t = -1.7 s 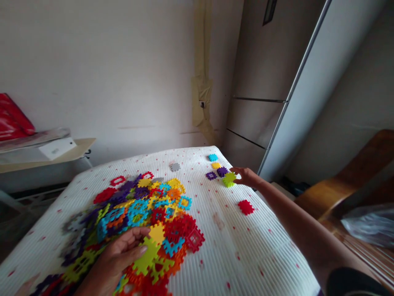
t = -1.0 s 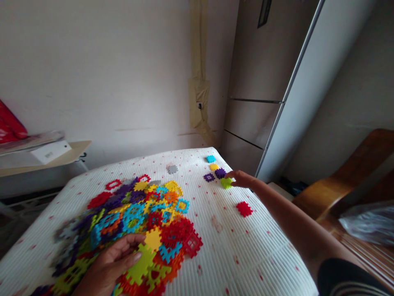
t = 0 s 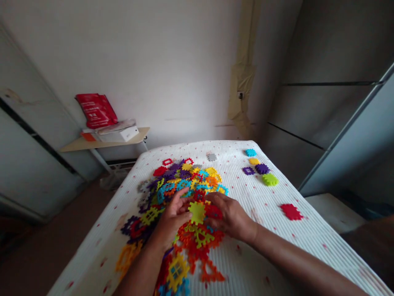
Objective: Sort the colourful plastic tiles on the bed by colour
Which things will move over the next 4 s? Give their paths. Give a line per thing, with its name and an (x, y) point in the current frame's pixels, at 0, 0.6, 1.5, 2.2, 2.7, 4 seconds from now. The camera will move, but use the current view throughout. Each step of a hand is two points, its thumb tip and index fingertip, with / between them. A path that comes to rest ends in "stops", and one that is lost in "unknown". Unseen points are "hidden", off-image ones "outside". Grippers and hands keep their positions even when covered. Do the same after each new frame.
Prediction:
solid lime green tile: (197, 212) (219, 194) (269, 176) stops
left hand: (193, 214)/(189, 190) (194, 208)/(183, 187) (192, 207)/(184, 191) (192, 207)/(184, 190) (173, 199)/(170, 185) (123, 222)/(117, 216)
right hand: (209, 221)/(204, 200) (227, 203)/(219, 180) (278, 181)/(264, 167) (280, 183)/(267, 166) (276, 185)/(270, 169) (278, 178)/(274, 166)

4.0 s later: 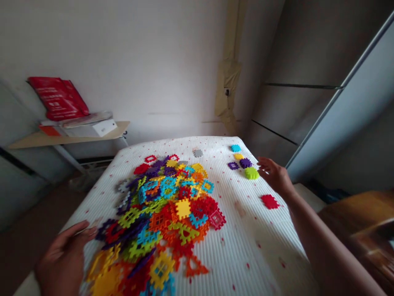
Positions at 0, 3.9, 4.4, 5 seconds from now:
solid red tile: (270, 201) (258, 186) stops
right hand: (259, 172)/(256, 161) (253, 182)/(258, 170) (257, 156)/(265, 144) (219, 191)/(215, 191)

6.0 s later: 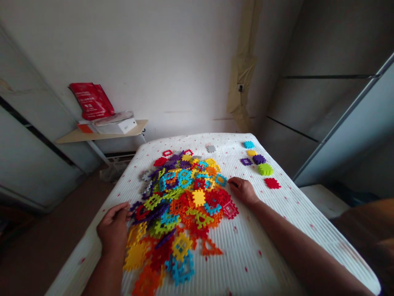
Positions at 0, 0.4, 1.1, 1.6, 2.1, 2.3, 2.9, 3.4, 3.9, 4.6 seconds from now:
purple window tile: hidden hidden hidden hidden hidden hidden hidden (168, 236) (171, 235) (195, 192)
left hand: (129, 207)/(127, 203) (129, 207)/(126, 203) (128, 208)/(125, 204) (125, 208)/(124, 205) (117, 208)/(115, 202) (124, 212)/(126, 209) (160, 265)/(160, 240) (167, 243)/(169, 240) (165, 245)/(171, 243) (190, 196)/(187, 193)

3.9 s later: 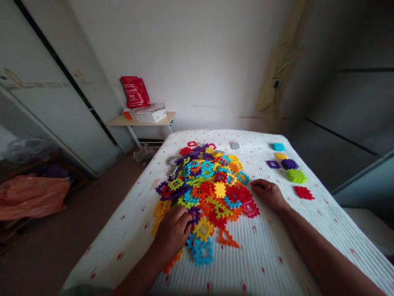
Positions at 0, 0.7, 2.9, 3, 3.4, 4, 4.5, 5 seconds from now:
purple window tile: (193, 215) (218, 183) (271, 162) (272, 161) (273, 164) stops
left hand: (186, 223)/(191, 223) (214, 185)/(210, 183) unknown
right hand: (254, 187)/(250, 186) (256, 186)/(251, 183) (280, 169)/(267, 158) (279, 169)/(267, 158) (279, 169)/(269, 160) (262, 172)/(252, 162) (251, 191)/(243, 183) (251, 189)/(245, 184)

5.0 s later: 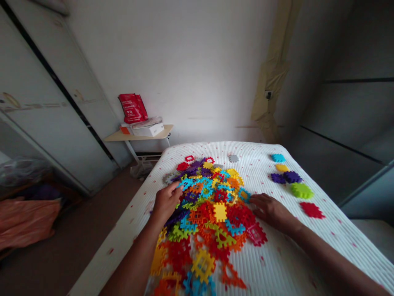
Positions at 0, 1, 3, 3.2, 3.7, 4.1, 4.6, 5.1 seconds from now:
light blue window tile: (186, 184) (237, 220) (265, 157) (264, 157) (267, 156) stops
left hand: (182, 187)/(184, 185) (228, 218)/(233, 215) (193, 196)/(193, 191) (186, 196)/(187, 193) (188, 185)/(190, 184) (195, 186)/(194, 183) (195, 185)/(194, 183) (192, 183)/(193, 185)
right hand: (255, 208)/(248, 202) (240, 234)/(236, 217) (266, 160)/(262, 154) (266, 159)/(261, 154) (245, 169)/(237, 161) (232, 182)/(230, 181) stops

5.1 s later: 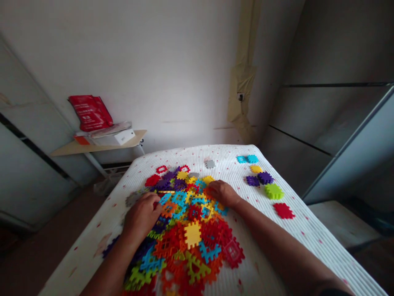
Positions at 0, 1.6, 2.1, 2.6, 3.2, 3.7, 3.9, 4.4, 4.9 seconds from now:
light blue window tile: (164, 199) (240, 157) (240, 158) (239, 158) (241, 159) (241, 159) (241, 159) (241, 159) hidden
light blue window tile: (180, 198) (180, 198) (180, 198) (180, 198) (180, 198) (181, 196) (185, 194) (195, 199) (228, 160)
right hand: (208, 192)/(207, 191) (244, 161)/(238, 150) (243, 163)/(238, 154) (243, 163)/(237, 157) (224, 185)/(216, 176) (224, 188)/(219, 185) (218, 188)/(211, 182) (199, 208)/(189, 194) (231, 165)/(227, 153)

